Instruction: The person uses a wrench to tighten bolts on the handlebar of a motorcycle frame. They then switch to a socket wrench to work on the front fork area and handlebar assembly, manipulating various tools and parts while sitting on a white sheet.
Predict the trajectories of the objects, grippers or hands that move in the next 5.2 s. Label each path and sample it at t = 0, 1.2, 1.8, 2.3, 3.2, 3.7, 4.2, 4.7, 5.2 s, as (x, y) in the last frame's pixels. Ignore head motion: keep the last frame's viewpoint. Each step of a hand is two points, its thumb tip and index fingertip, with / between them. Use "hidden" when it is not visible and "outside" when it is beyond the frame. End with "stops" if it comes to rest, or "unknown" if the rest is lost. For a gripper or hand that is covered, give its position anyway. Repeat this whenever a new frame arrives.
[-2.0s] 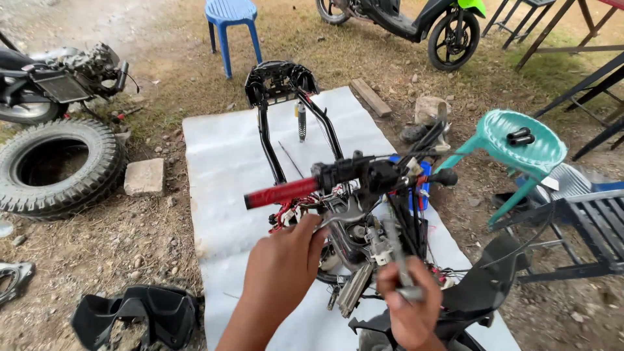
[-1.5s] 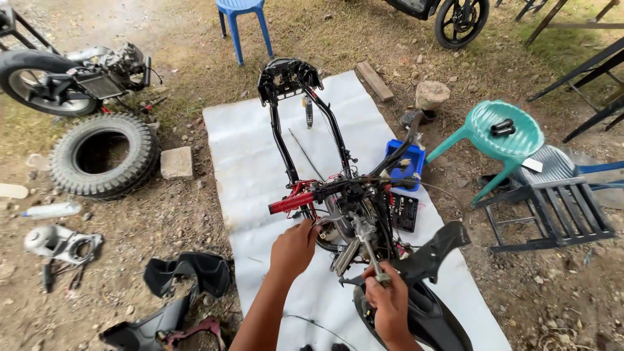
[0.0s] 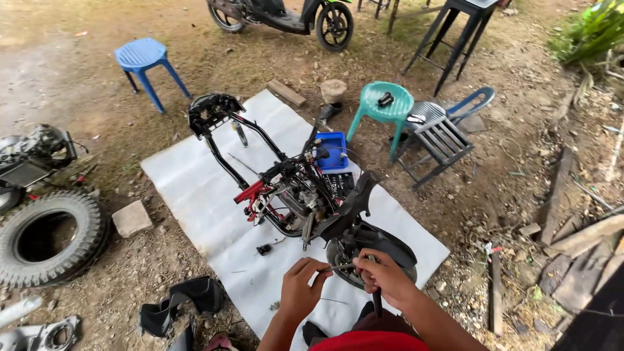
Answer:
ratchet wrench with extension bar: (371, 273) (465, 242) (515, 173) (464, 203) (448, 177) (472, 160) (482, 179) (480, 180) (456, 145)
small chrome socket: (328, 270) hidden hidden hidden (437, 192) (467, 172) (481, 190) (486, 187) (468, 163)
left hand: (330, 272)/(327, 268) (461, 257)/(450, 261) (419, 263)/(414, 272) (435, 228)/(422, 219) (435, 194)/(433, 191) (469, 176)/(464, 172) (481, 189)/(472, 188) (489, 188)/(477, 184) (468, 146)/(461, 145)
right hand: (357, 261)/(364, 270) (461, 247)/(468, 247) (502, 177)/(502, 184) (456, 202)/(446, 196) (449, 181)/(442, 182) (476, 166)/(471, 169) (484, 185)/(478, 185) (482, 184)/(477, 184) (458, 149)/(455, 150)

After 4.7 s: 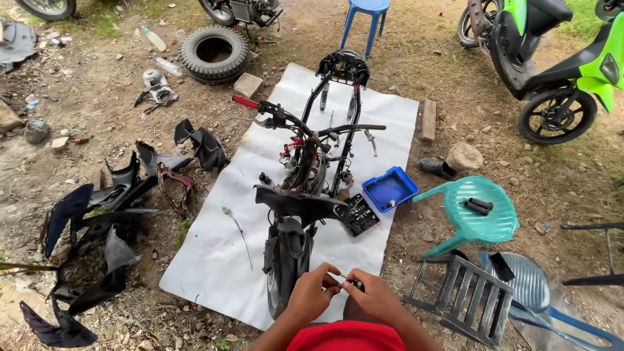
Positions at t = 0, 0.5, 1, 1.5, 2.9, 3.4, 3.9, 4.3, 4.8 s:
ratchet wrench with extension bar: (353, 283) (393, 248) (405, 231) (409, 223) (462, 231) (448, 262) (394, 199) (361, 208) (367, 209)
small chrome socket: (338, 286) (366, 260) (391, 238) (392, 221) hidden hidden hidden (350, 220) hidden
left hand: (338, 289)/(338, 274) (387, 252)/(385, 246) (397, 237)/(392, 236) (397, 222)/(393, 221) unknown
right hand: (346, 283)/(349, 283) (386, 249)/(389, 252) (402, 234)/(403, 237) (403, 225)/(405, 226) (467, 241)/(468, 242) (448, 260)/(451, 259) (392, 201)/(393, 201) (358, 208)/(359, 207) (366, 214)/(364, 211)

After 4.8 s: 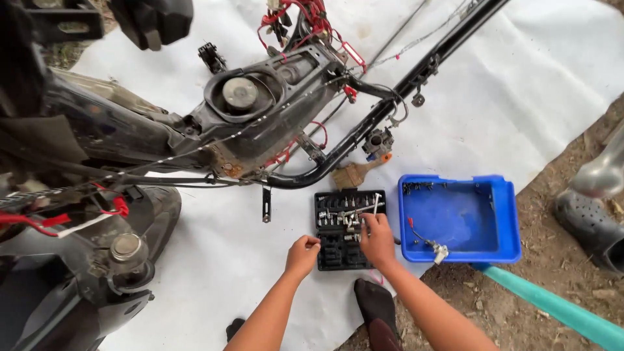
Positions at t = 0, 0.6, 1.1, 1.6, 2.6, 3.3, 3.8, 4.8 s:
ratchet wrench with extension bar: (371, 214) (392, 265) (388, 264) (387, 273) outside (253, 220) outside outside
small chrome socket: hidden (375, 256) (372, 260) (369, 265) hidden (252, 131) outside hidden
left hand: (317, 245)/(317, 243) (361, 266)/(361, 257) (367, 266)/(368, 257) (369, 270)/(370, 263) unknown
right hand: (363, 225)/(362, 215) (381, 273)/(382, 259) (369, 269)/(375, 259) (373, 273)/(377, 261) outside (259, 140)/(250, 156) unknown

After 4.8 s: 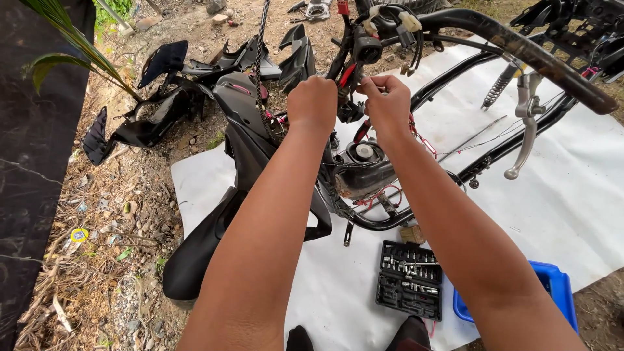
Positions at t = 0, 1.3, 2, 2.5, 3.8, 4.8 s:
ratchet wrench with extension bar: (371, 113) (405, 296) outside outside outside outside
small chrome socket: (359, 84) (382, 281) outside (333, 341) outside (345, 337)
left hand: (321, 101)/(323, 100) (369, 197)/(363, 174) (341, 343)/(342, 336) (324, 342)/(327, 328) outside/(346, 345) (342, 333)/(346, 330)
right hand: (364, 80)/(364, 84) (379, 284)/(381, 280) outside/(364, 335) outside outside outside

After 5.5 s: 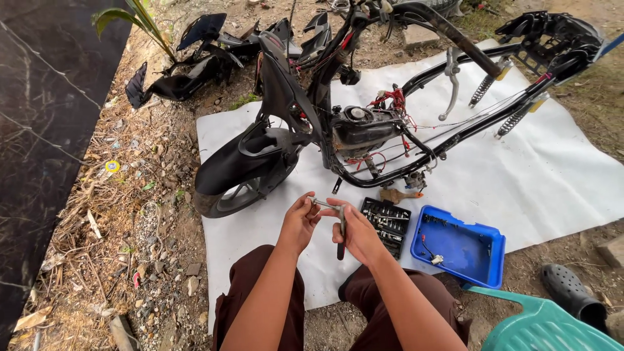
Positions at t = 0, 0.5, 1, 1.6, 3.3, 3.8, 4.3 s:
ratchet wrench with extension bar: (340, 220) (342, 220) (349, 221) (347, 215) (332, 227) (319, 180) (332, 164)
small chrome socket: (313, 201) (309, 206) (313, 206) (311, 203) (327, 214) (314, 169) (328, 141)
right hand: (348, 205)/(328, 202) (345, 199)/(332, 210) (353, 199)/(344, 216) (350, 196)/(342, 214) (335, 216)/(328, 229) (320, 174)/(318, 185) (336, 153)/(328, 164)

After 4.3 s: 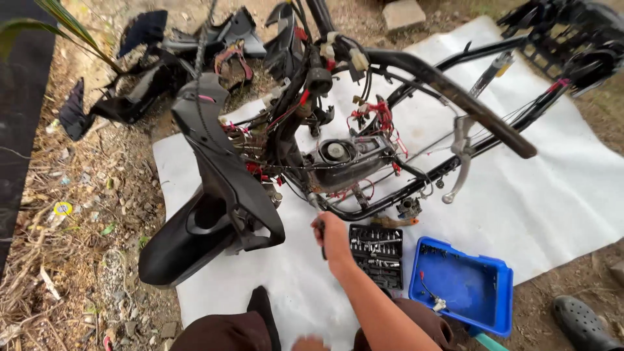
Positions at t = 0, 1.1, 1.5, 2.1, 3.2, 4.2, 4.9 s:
ratchet wrench with extension bar: (321, 230) (397, 112) (393, 114) (397, 115) (395, 119) (386, 130) (390, 120)
small chrome socket: (314, 200) (373, 84) (371, 86) (374, 88) (371, 89) hidden hidden
left hand: (326, 339)/(326, 332) (351, 98)/(338, 58) (354, 97)/(342, 52) (372, 87)/(340, 53) (373, 82)/(339, 53) (370, 83)/(337, 56) (368, 86)/(338, 59)
right hand: (324, 215)/(316, 229) (403, 106)/(404, 127) (400, 108)/(401, 129) (399, 109)/(398, 127) (385, 122)/(396, 109) (412, 121)/(381, 118) (381, 118)/(379, 127)

